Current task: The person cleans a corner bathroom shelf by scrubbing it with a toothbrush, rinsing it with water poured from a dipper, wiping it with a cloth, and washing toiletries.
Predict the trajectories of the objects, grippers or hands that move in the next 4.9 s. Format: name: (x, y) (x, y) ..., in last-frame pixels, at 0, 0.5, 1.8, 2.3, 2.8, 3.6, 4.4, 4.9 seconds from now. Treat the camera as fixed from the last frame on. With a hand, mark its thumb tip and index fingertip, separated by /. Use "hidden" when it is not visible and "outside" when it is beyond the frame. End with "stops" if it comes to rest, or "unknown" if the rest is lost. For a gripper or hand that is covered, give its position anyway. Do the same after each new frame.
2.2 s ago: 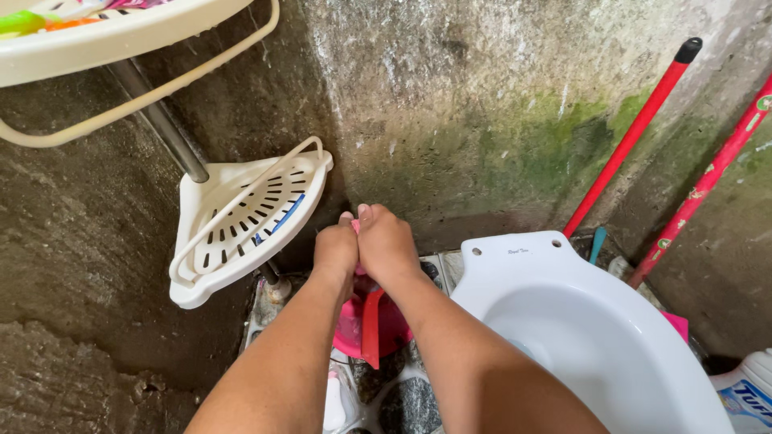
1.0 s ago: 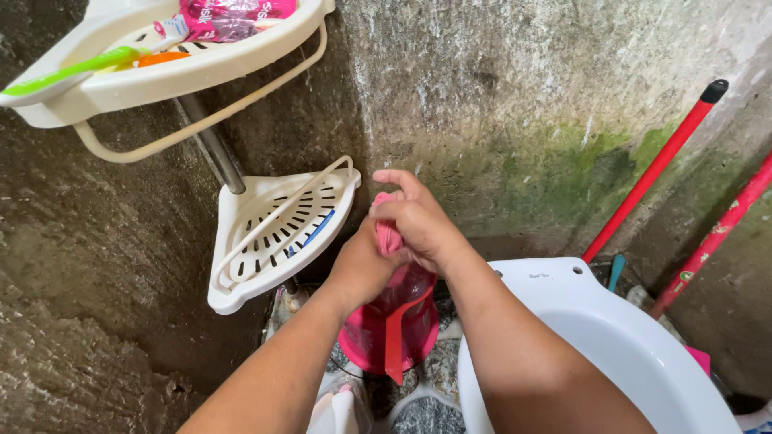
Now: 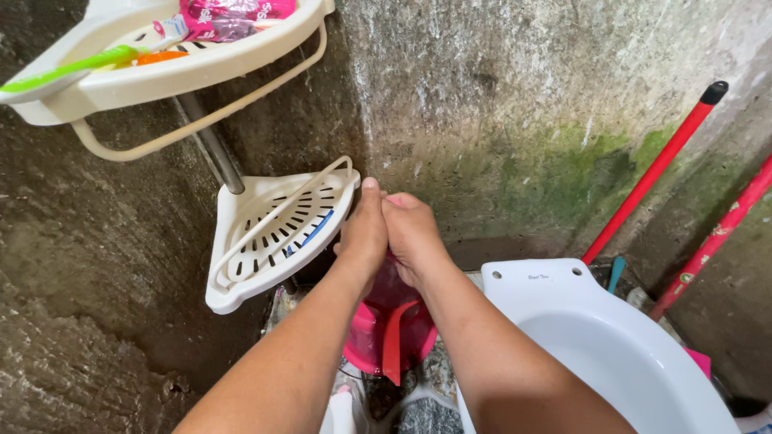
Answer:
pink cloth: hidden hidden (349, 134) outside hidden hidden hidden hidden
left hand: (368, 189)/(382, 205) (360, 169)/(386, 193) (330, 100)/(368, 109) outside unknown
right hand: (376, 193)/(370, 205) (374, 186)/(360, 204) (361, 90)/(354, 112) outside unknown

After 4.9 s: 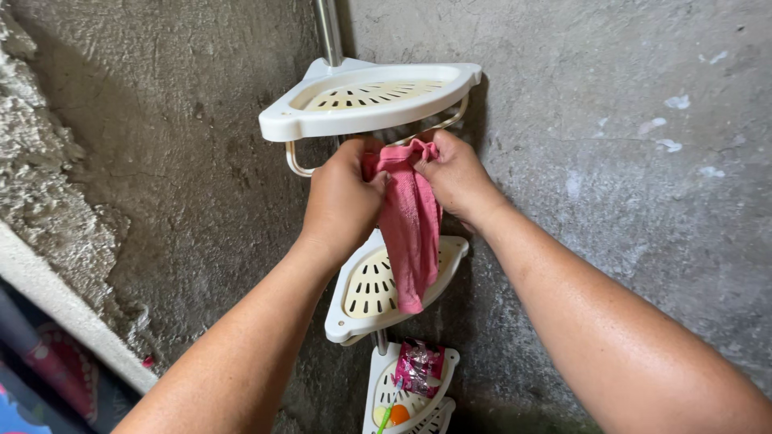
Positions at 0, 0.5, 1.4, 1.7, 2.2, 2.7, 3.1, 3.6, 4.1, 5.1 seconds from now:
pink cloth: (408, 219) (406, 191) (409, 182) (407, 190) (409, 183) (409, 177) (414, 161) (410, 164) (413, 169) (412, 174)
left hand: (388, 175)/(378, 154) (372, 156)/(382, 128) (365, 179)/(366, 140) (369, 163)/(368, 157) (358, 151)/(358, 155) (355, 153)/(353, 150) (376, 171)/(392, 141) (352, 152)/(354, 151) (379, 158)/(383, 148) (389, 191)/(386, 142)
right hand: (414, 160)/(409, 153) (415, 135)/(409, 120) (409, 145)/(391, 108) (404, 138)/(388, 109) (426, 130)/(435, 120) (433, 139)/(423, 129) (431, 139)/(415, 102) (428, 144)/(418, 123) (434, 140)/(425, 120) (439, 166)/(431, 132)

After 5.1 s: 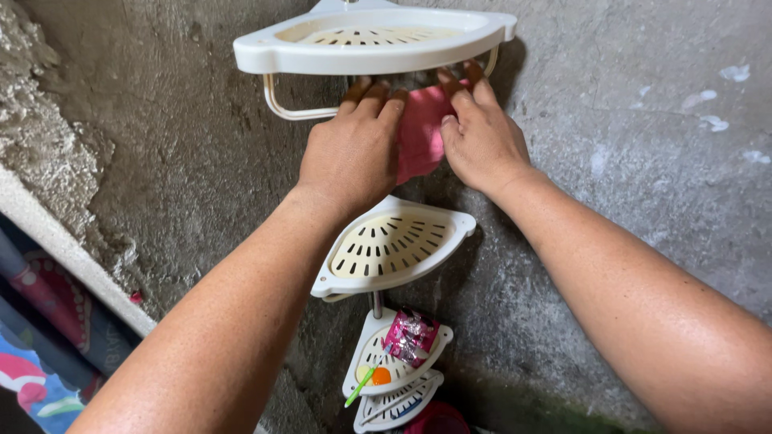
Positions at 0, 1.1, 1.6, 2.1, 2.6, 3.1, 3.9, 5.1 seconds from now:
pink cloth: (421, 130) (386, 147) hidden hidden hidden hidden hidden hidden
pink foil shampoo sachet: (410, 338) (410, 338) (410, 338) (410, 338) (399, 324) (393, 322) (414, 353) outside
left hand: (394, 146)/(395, 90) (321, 313)/(340, 294) (348, 335)/(359, 325) (359, 355)/(370, 339) (365, 364)/(365, 354) (361, 359)/(363, 354) (400, 375)/(401, 347) outside
right hand: (451, 123)/(447, 84) (386, 294)/(390, 254) (404, 322)/(404, 307) (406, 347)/(403, 330) (393, 351)/(393, 334) (402, 348)/(394, 333) (429, 377)/(421, 365) outside

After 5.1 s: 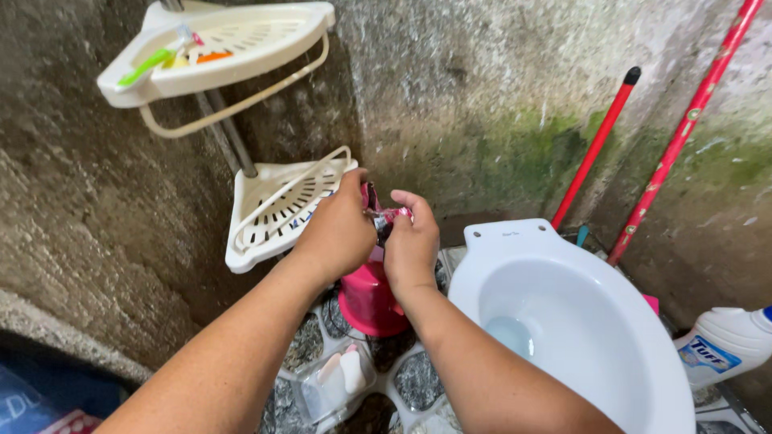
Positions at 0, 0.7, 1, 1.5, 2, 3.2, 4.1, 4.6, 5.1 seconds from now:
pink foil shampoo sachet: (381, 215) (320, 295) (294, 316) (301, 355) (305, 361) (299, 358) (290, 342) (281, 354) (275, 364)
clear plastic wrapper with white soap pieces: (337, 380) (337, 380) (337, 380) (337, 380) (333, 353) (318, 331) (290, 312) (284, 317) (287, 320)
left hand: (367, 213)/(362, 174) (337, 302)/(339, 284) (308, 320)/(319, 309) (315, 363)/(310, 353) (308, 364)/(304, 351) (295, 345)/(297, 336) (291, 335)/(291, 321) (283, 338)/(284, 324) (279, 346)/(287, 324)
right hand: (403, 215)/(393, 198) (337, 285)/(331, 268) (318, 316)/(310, 284) (328, 359)/(323, 344) (352, 346)/(343, 333) (322, 344)/(326, 314) (303, 314)/(281, 322) (293, 311)/(269, 321) (293, 312)/(271, 325)

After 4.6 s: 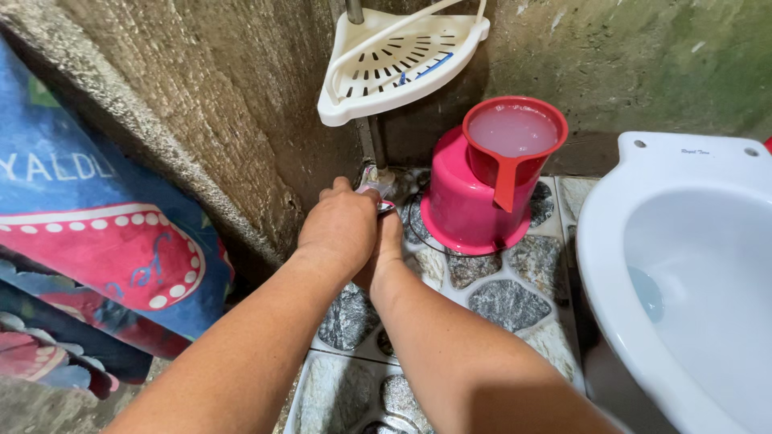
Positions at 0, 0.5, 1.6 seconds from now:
pink foil shampoo sachet: (385, 207) (375, 212) (436, 309)
clear plastic wrapper with white soap pieces: (375, 186) (377, 196) (464, 311)
left hand: (364, 218)/(365, 205) (358, 227)/(369, 206) (414, 295)/(416, 279)
right hand: (377, 196)/(347, 201) (375, 198)/(348, 207) (457, 296)/(460, 298)

